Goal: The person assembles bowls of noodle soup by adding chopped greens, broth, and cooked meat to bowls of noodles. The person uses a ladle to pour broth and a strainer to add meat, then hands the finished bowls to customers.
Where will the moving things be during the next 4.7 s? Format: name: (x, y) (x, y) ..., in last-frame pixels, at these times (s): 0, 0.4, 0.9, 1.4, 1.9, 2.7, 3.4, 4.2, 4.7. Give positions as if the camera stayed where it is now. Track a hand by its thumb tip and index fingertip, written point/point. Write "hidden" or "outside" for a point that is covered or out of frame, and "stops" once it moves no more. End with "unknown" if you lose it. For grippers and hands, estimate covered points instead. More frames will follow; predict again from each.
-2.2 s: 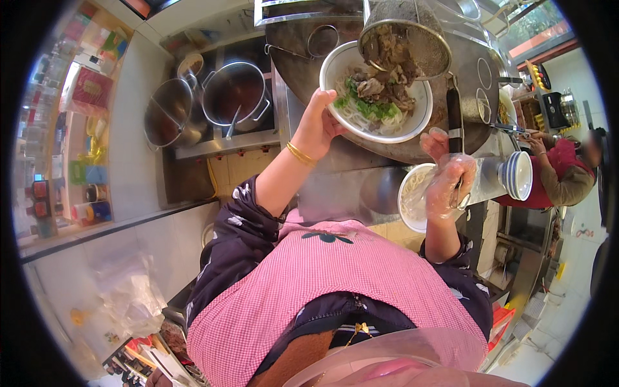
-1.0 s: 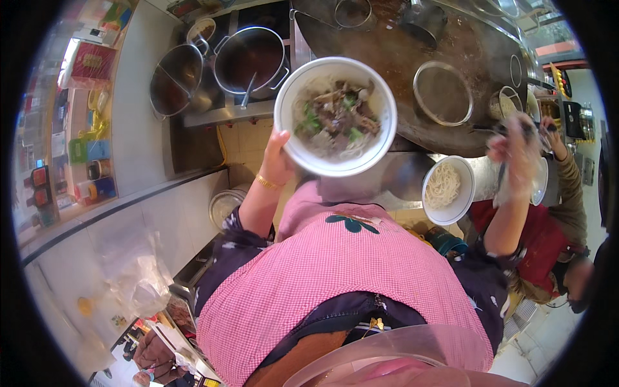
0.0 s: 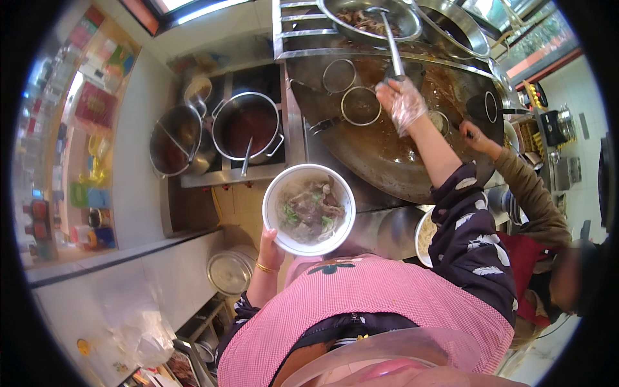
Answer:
white bowl of noodles with meat and greens: (309, 210) (330, 171) (332, 154) (336, 150) (340, 148) (338, 145) (333, 143) stops
long metal ladle: (391, 41) (441, 60) (435, 142) (423, 168) (432, 173) (409, 167) (419, 177) (434, 169) (411, 173)
left hand: (273, 229)/(282, 207) (292, 189)/(303, 174) (300, 175)/(306, 160) (313, 172)/(308, 152) (320, 170)/(312, 151) (316, 169)/(313, 150) (310, 165)/(309, 147) (307, 164)/(307, 145) (314, 159)/(310, 141)
right hand: (394, 78)/(385, 81) (436, 65)/(427, 61) (449, 192)/(445, 187) (438, 188)/(430, 187) (466, 238)/(453, 225) (434, 245)/(435, 221) (422, 196)/(424, 198) (458, 211)/(451, 203) (454, 237)/(439, 221)

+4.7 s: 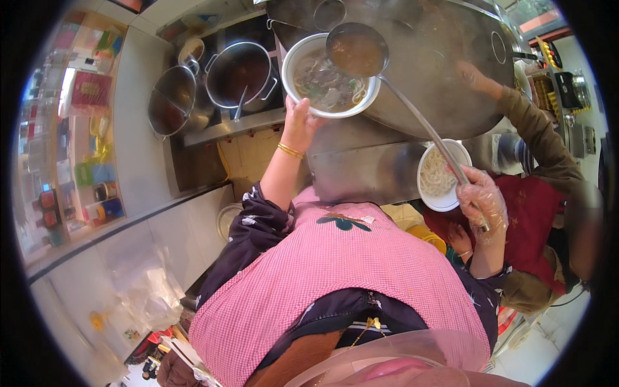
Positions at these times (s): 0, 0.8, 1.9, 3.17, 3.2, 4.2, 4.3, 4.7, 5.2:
white bowl of noodles with meat and greens: (329, 79) (330, 74) (276, 150) (254, 269) (254, 268) (244, 255) (245, 268) stops
white bowl of noodles: (443, 175) (443, 175) (443, 136) (266, 145) (269, 145) (364, 178) (364, 182) (346, 204) (330, 196)
long metal ladle: (410, 108) (405, 64) hidden hidden hidden hidden hidden hidden hidden
left hand: (307, 99)/(304, 82) (309, 105)/(306, 86) (244, 194)/(253, 165) (286, 285)/(265, 278) (285, 284)/(265, 277) (269, 267)/(254, 260) (301, 273)/(306, 249) (376, 262)/(341, 238) (356, 249)/(321, 231)
right hand: (465, 189)/(449, 168) (462, 140)/(444, 129) (453, 156)/(458, 148) (287, 118)/(271, 120) (289, 118)/(273, 120) (403, 165)/(382, 152) (402, 166)/(379, 152) (363, 139)/(341, 131) (285, 87)/(271, 82)

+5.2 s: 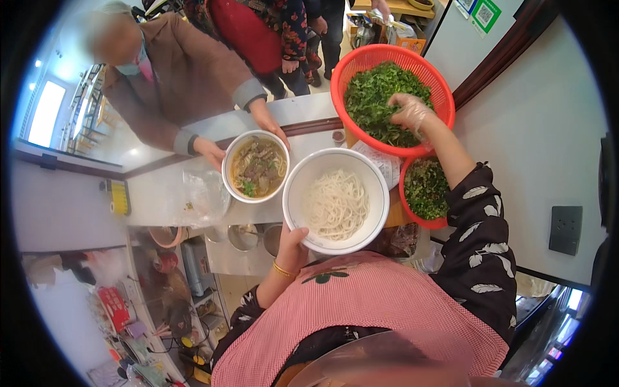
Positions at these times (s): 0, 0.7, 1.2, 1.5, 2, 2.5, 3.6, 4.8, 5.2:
white bowl of noodles: (336, 201) (346, 177) (286, 240) (253, 283) (246, 288) (242, 286) (249, 269) (268, 266) (286, 273)
small metal spoon: hidden hidden hidden (256, 241) (261, 241) (234, 239) (233, 266) hidden hidden
handful of cilantro: (395, 109) (388, 120) (287, 242) (256, 281) (249, 286) (245, 284) (253, 269) (272, 264) (292, 270)
left hand: (304, 229)/(304, 203) (315, 201)/(312, 178) (262, 262)/(264, 236) (235, 301)/(239, 285) (230, 308)/(233, 291) (228, 307)/(229, 291) (232, 288)/(232, 272) (242, 283)/(242, 268) (261, 288)/(268, 270)
right hand: (393, 119)/(389, 109) (410, 112)/(400, 95) (295, 256)/(276, 243) (285, 244)/(285, 228) (277, 246)/(285, 239) (257, 240)/(254, 234) (277, 274)/(267, 266) (323, 266)/(325, 254) (420, 205)/(423, 202)

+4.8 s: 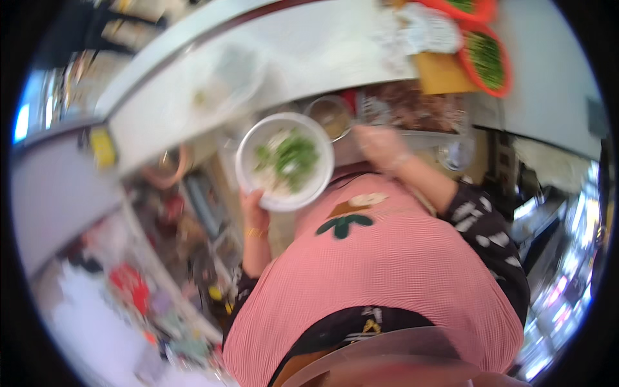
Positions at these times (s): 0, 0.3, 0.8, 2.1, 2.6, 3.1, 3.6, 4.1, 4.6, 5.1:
white bowl of noodles: (284, 162) (322, 161) (405, 144) (536, 236) (560, 231) (562, 225) (572, 232) (582, 242) (583, 273) hidden
mesh strainer with black handle: hidden hidden hidden (579, 268) (575, 240) (572, 239) (563, 246) (572, 267) hidden hidden
handful of cilantro: (289, 158) (330, 156) (412, 143) (536, 237) (560, 235) (562, 229) (572, 236) (583, 243) (584, 274) hidden
handful of chopped scallions: hidden hidden (441, 47) (552, 250) (546, 232) (549, 225) (560, 232) (574, 239) (578, 275) hidden
left hand: (260, 193)/(252, 174) (292, 188)/(290, 164) (364, 163)/(359, 144) (525, 213)/(520, 207) (554, 213)/(549, 204) (557, 209)/(550, 196) (567, 215)/(562, 206) (577, 227)/(576, 220) (583, 263)/(579, 259) (588, 263)/(586, 260)
right hand: (364, 141)/(360, 127) (460, 69)/(460, 67) (442, 54)/(440, 53) (549, 255)/(554, 248) (566, 227)/(565, 225) (562, 225)/(563, 224) (556, 253)/(552, 251) (559, 284)/(557, 282) (561, 297)/(562, 295) (563, 301)/(565, 302)

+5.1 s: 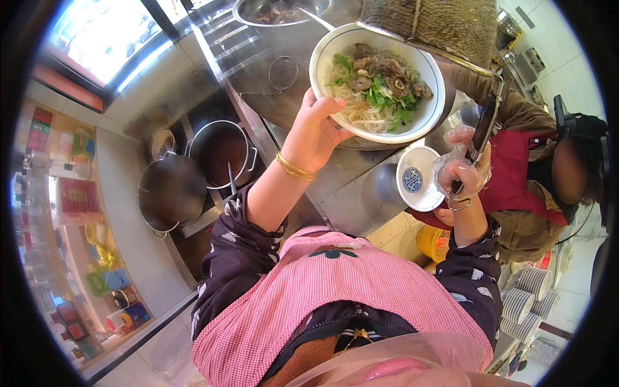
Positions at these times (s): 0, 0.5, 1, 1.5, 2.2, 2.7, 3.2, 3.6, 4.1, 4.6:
white bowl of noodles: (377, 83) (345, 137) (358, 210) (357, 208) (357, 208) (357, 208) (357, 208) (360, 208) (353, 115) (354, 116)
mesh strainer with black handle: (430, 27) (409, 61) (352, 106) (338, 111) (271, 79) (260, 74) (264, 79) stops
mesh strainer with metal handle: (282, 73) (282, 73) (282, 73) (283, 72) (336, 97) (330, 91) (324, 100) (358, 90) (397, 60) (371, 65)
handful of cilantro: (383, 93) (346, 142) (354, 214) (353, 213) (353, 213) (353, 213) (353, 213) (358, 213) (352, 117) (357, 126)
left hand: (340, 100)/(339, 79) (317, 161)/(314, 131) (338, 218)/(336, 197) (250, 93)/(246, 91) (329, 125)/(328, 126) (321, 120)/(317, 125) (345, 145)/(332, 136) (337, 223)/(333, 206) (326, 133)/(322, 123) (323, 130)/(323, 125)
right hand: (450, 160)/(455, 139) (485, 150)/(485, 149) (385, 122)/(388, 119) (377, 114)/(381, 113) (252, 62)/(267, 58) (243, 96)/(240, 84) (330, 121)/(330, 126) (381, 145)/(381, 142) (418, 171)/(428, 141) (404, 173)/(422, 143)

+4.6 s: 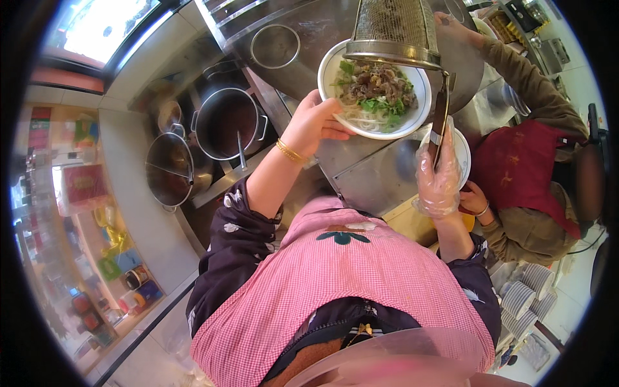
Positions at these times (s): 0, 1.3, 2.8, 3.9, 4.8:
white bowl of noodles: (374, 90) (282, 183) (333, 112) (333, 100) (331, 96)
mesh strainer with metal handle: (394, 34) (288, 71) (305, 57) stops
long metal ladle: hidden hidden (391, 66) (397, 95) (400, 79)
handful of cilantro: (378, 102) (288, 183) (341, 117) (341, 110) (341, 103)
left hand: (339, 103)/(339, 96) (262, 207)/(260, 189) (310, 143)/(305, 123) (310, 118)/(307, 116) (310, 119)/(308, 110)
right hand: (426, 155)/(447, 124) (268, 96)/(265, 98) (410, 102)/(412, 90) (454, 182)/(442, 159) (465, 164)/(453, 143)

